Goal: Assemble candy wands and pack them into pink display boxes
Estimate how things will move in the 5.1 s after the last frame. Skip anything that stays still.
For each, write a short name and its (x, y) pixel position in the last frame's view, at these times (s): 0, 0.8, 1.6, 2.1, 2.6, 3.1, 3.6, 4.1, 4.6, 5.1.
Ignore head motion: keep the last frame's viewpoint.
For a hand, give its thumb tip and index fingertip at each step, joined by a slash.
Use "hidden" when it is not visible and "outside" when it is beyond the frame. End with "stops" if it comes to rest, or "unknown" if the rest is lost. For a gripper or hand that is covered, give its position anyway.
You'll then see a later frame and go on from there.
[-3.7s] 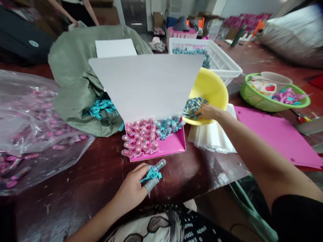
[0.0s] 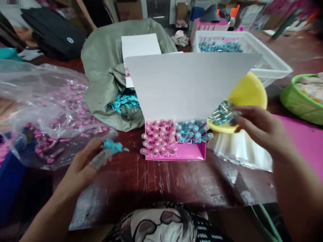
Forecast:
teal wand handle: (113, 147) (178, 181) (175, 182) (175, 173) (173, 181) (183, 149) hidden hidden hidden hidden
clear candy capsule: (234, 116) (186, 180) (185, 174) (178, 162) (184, 176) (192, 148) hidden hidden hidden hidden
clear candy capsule: hidden hidden hidden (192, 176) (184, 182) hidden hidden hidden hidden hidden
left hand: (117, 151)/(122, 141) (172, 183)/(176, 186) (178, 186)/(177, 187) (181, 181)/(182, 175) (172, 183)/(170, 186) (171, 153)/(170, 147) (125, 108)/(127, 103) unknown
right hand: (231, 122)/(227, 114) (191, 185)/(183, 177) (222, 119)/(222, 120) (197, 185)/(189, 174) (185, 189)/(181, 181) (198, 151)/(201, 152) (189, 145)/(191, 147) (220, 119)/(216, 114) (214, 115)/(216, 113) (188, 181)/(181, 171)

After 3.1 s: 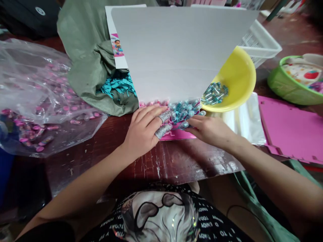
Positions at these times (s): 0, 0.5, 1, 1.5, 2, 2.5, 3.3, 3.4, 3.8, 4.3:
teal wand handle: hidden hidden hidden hidden (169, 151) (172, 147) (180, 145) (181, 145) (180, 148) (209, 126)
clear candy capsule: hidden hidden hidden hidden (179, 146) (181, 142) (184, 136) (185, 136) (191, 143) (224, 123)
clear candy capsule: hidden hidden hidden hidden hidden hidden (196, 143) (196, 144) (194, 150) hidden
left hand: (164, 127)/(163, 122) (114, 88)/(116, 83) unknown
right hand: (190, 127)/(193, 128) (182, 122)/(184, 125) (212, 95)/(208, 91) (206, 94)/(208, 92) (181, 152)/(175, 142) (207, 117)/(200, 111) (198, 152)/(190, 143) (197, 153)/(189, 143) (198, 143)/(191, 151) (212, 131)/(208, 122)

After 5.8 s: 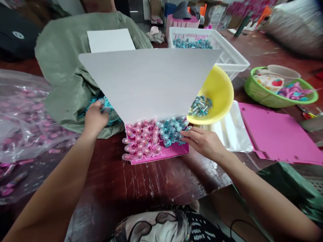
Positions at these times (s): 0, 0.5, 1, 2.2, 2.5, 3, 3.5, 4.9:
teal wand handle: hidden (91, 141) (163, 180) (161, 175) (158, 175) (158, 179) (157, 182) (172, 153)
clear candy capsule: hidden hidden (173, 168) (169, 165) (164, 164) (164, 167) (162, 171) hidden
clear candy capsule: hidden hidden hidden hidden (187, 168) (171, 181) (168, 185) hidden
left hand: (108, 110)/(107, 107) (101, 153)/(107, 151) (161, 183)/(165, 184) (167, 183)/(166, 174) (165, 183)/(163, 174) (163, 186)/(163, 176) (163, 189)/(163, 186) (164, 161)/(169, 157)
right hand: (184, 141)/(181, 136) (191, 108)/(194, 109) (187, 170)/(178, 161) (186, 111)/(190, 110) (195, 167)/(184, 153) (178, 187)/(169, 178) (180, 188)/(167, 181) (175, 159)/(177, 153)

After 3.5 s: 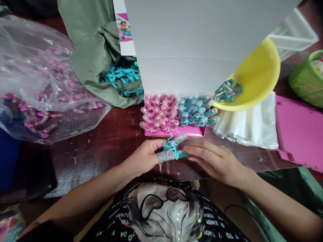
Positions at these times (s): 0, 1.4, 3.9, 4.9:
teal wand handle: (172, 149) (190, 127) hidden hidden
teal wand handle: hidden hidden (121, 124) (165, 160)
clear candy capsule: hidden hidden (186, 156) (174, 158)
left hand: (178, 155)/(177, 154) (183, 132)/(188, 129) (118, 127)/(129, 122) (159, 162)/(166, 166)
right hand: (193, 159)/(183, 149) (192, 134)/(193, 130) (187, 166)/(179, 156) (175, 164)/(169, 155)

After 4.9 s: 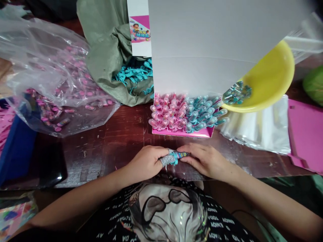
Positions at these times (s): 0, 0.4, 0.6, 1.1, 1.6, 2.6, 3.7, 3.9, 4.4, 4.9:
teal wand handle: (173, 158) (182, 152) (189, 151) (186, 152) (183, 146) (206, 173) (209, 128) (210, 127) hidden hidden
clear candy capsule: (183, 155) (193, 152) (198, 150) (194, 146) (189, 138) (222, 168) (224, 121) (227, 122) hidden hidden
clear candy capsule: hidden hidden hidden hidden (247, 116) (220, 172) hidden hidden hidden hidden
left hand: (167, 159)/(174, 164) (174, 153)/(182, 152) (179, 152)/(189, 150) (190, 156)/(189, 157) (191, 154)/(188, 152) (203, 171)/(199, 176) (133, 102)/(148, 92) (128, 103)/(143, 93) (129, 103)/(148, 94) (133, 103)/(151, 93)
right hand: (183, 161)/(177, 153) (197, 162)/(193, 142) (200, 155)/(198, 156) (226, 92)/(225, 96) (239, 121)/(234, 110) (226, 181)/(215, 169) (217, 131)/(215, 128) (228, 129)/(230, 122) (243, 126)/(239, 113) (242, 122)/(231, 104)

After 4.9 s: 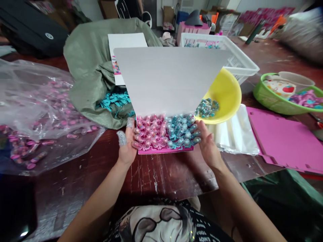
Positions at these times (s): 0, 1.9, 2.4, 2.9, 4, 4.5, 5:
pink display box with lid: (166, 110) (166, 123) (170, 129) (170, 129) (171, 129) stops
left hand: (116, 130)/(134, 118) (114, 104)/(137, 103) (130, 121)/(129, 119) unknown
right hand: (212, 134)/(202, 120) (230, 100)/(200, 96) (209, 124)/(209, 123) (205, 135)/(207, 133) (207, 140)/(205, 140) (207, 142)/(207, 140) (204, 143)/(204, 142)

